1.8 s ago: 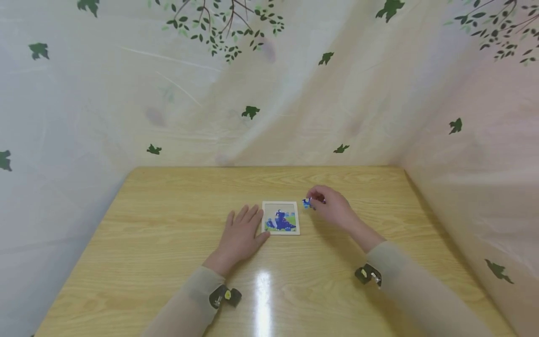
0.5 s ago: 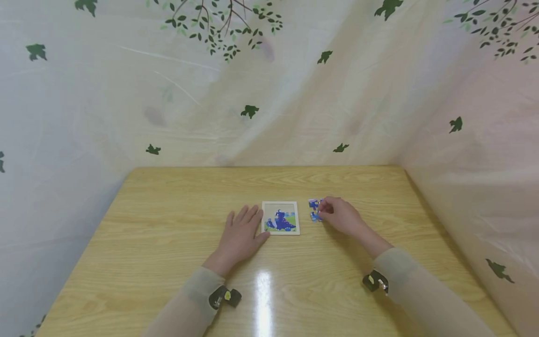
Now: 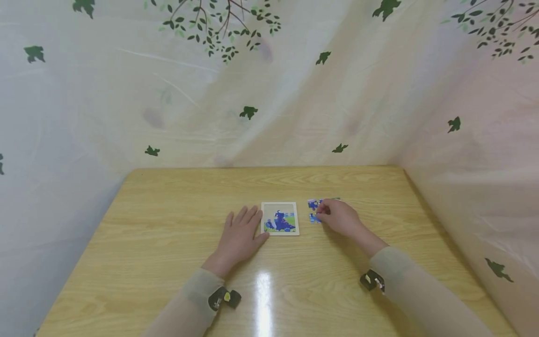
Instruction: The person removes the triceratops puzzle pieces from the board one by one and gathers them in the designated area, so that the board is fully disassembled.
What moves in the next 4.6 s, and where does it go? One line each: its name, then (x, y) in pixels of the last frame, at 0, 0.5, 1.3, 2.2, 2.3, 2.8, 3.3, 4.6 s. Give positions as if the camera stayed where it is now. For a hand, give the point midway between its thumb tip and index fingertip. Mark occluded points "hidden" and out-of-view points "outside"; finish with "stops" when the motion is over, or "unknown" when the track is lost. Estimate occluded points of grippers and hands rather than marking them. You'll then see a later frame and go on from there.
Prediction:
right hand: (318, 215) (318, 216) (311, 209) (281, 212) (280, 212) (279, 215) stops

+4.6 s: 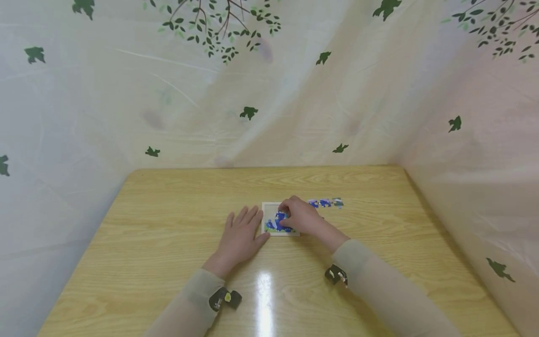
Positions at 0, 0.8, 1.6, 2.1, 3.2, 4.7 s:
dark blue puzzle piece: (280, 216) (281, 216) (283, 216) (281, 214) (315, 203) (329, 217)
right hand: (280, 218) (280, 217) (283, 215) (283, 212) (317, 198) (329, 212)

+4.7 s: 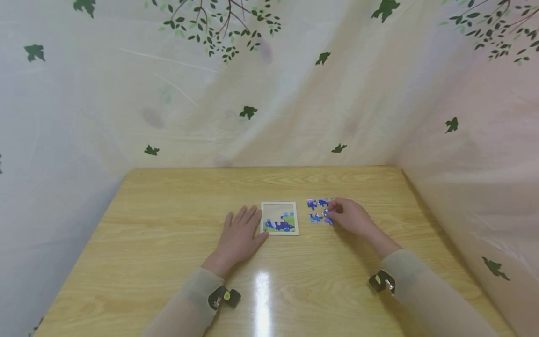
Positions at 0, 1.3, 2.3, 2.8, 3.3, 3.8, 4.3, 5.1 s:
right hand: (328, 212) (325, 207) (291, 212) (286, 215) (287, 217) (287, 218) (287, 217) (290, 210)

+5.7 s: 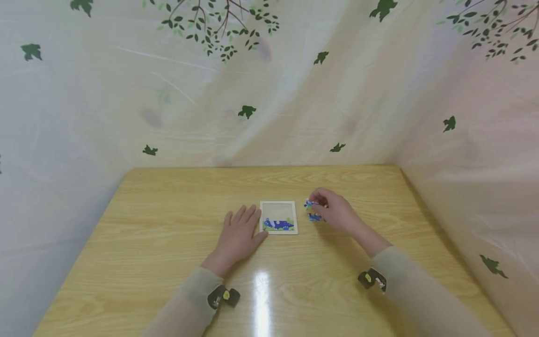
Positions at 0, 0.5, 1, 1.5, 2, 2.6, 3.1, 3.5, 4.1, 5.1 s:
green and pale blue puzzle piece: (311, 208) (328, 207) (336, 209) (341, 215) stops
right hand: (311, 204) (327, 205) (337, 207) (341, 212) (341, 212) (341, 211) (340, 211) (334, 208) (309, 208) (272, 219)

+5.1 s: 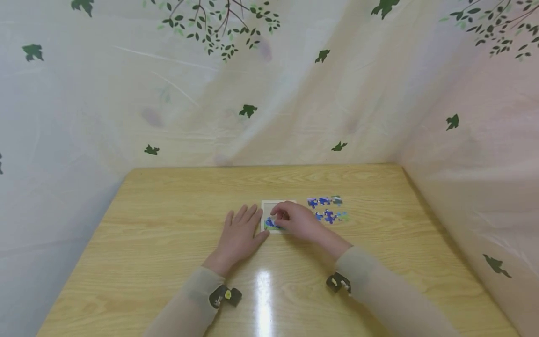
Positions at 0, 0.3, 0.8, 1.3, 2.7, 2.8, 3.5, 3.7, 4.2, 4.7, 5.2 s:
blue and green corner puzzle piece: (269, 224) (269, 224) (269, 224) (269, 224) (275, 216) (278, 214) (314, 222) (317, 227) (318, 230) stops
right hand: (274, 219) (272, 220) (272, 222) (272, 223) (277, 209) (280, 208) (315, 216) (317, 222) (318, 225) stops

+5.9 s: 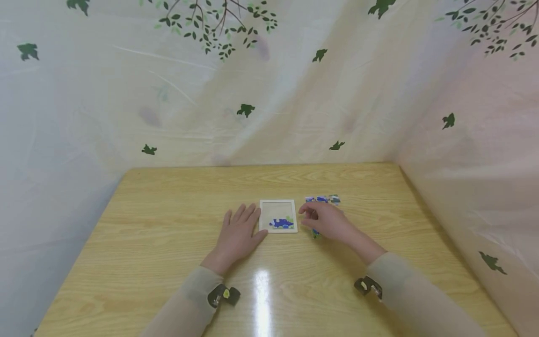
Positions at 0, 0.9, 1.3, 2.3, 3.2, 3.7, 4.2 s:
dark blue and white puzzle piece: (278, 224) (278, 224) (277, 223) (277, 223) (277, 221) (287, 218) (306, 217)
right hand: (302, 218) (280, 220) (280, 223) (281, 225) (282, 222) (290, 216) (309, 214)

